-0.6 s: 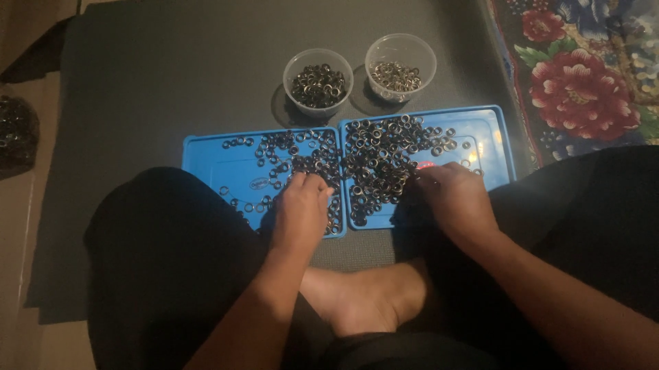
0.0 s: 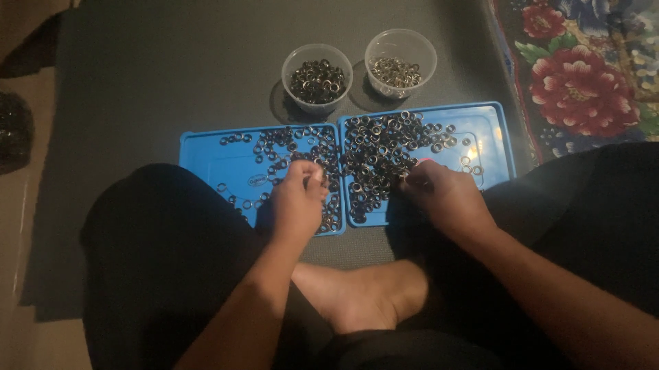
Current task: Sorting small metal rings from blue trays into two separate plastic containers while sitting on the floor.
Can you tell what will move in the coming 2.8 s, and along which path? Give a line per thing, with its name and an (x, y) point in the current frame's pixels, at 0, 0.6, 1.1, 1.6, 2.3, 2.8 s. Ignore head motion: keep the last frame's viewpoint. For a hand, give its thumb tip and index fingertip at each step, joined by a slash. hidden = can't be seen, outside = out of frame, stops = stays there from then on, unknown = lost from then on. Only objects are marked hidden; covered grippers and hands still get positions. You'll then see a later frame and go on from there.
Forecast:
small metal rings: (320, 179) (319, 193) (316, 191) hidden hidden (315, 188)
left hand: (316, 174)/(319, 174) (333, 199)/(319, 186) (328, 192)/(322, 193) (330, 202)/(328, 202) (332, 201)/(328, 197) (327, 188)/(321, 188)
right hand: (409, 189)/(410, 180) (419, 194)/(410, 187) (416, 190)/(415, 188) (412, 198)/(411, 194) (407, 188)/(409, 180) (416, 172)/(415, 171)

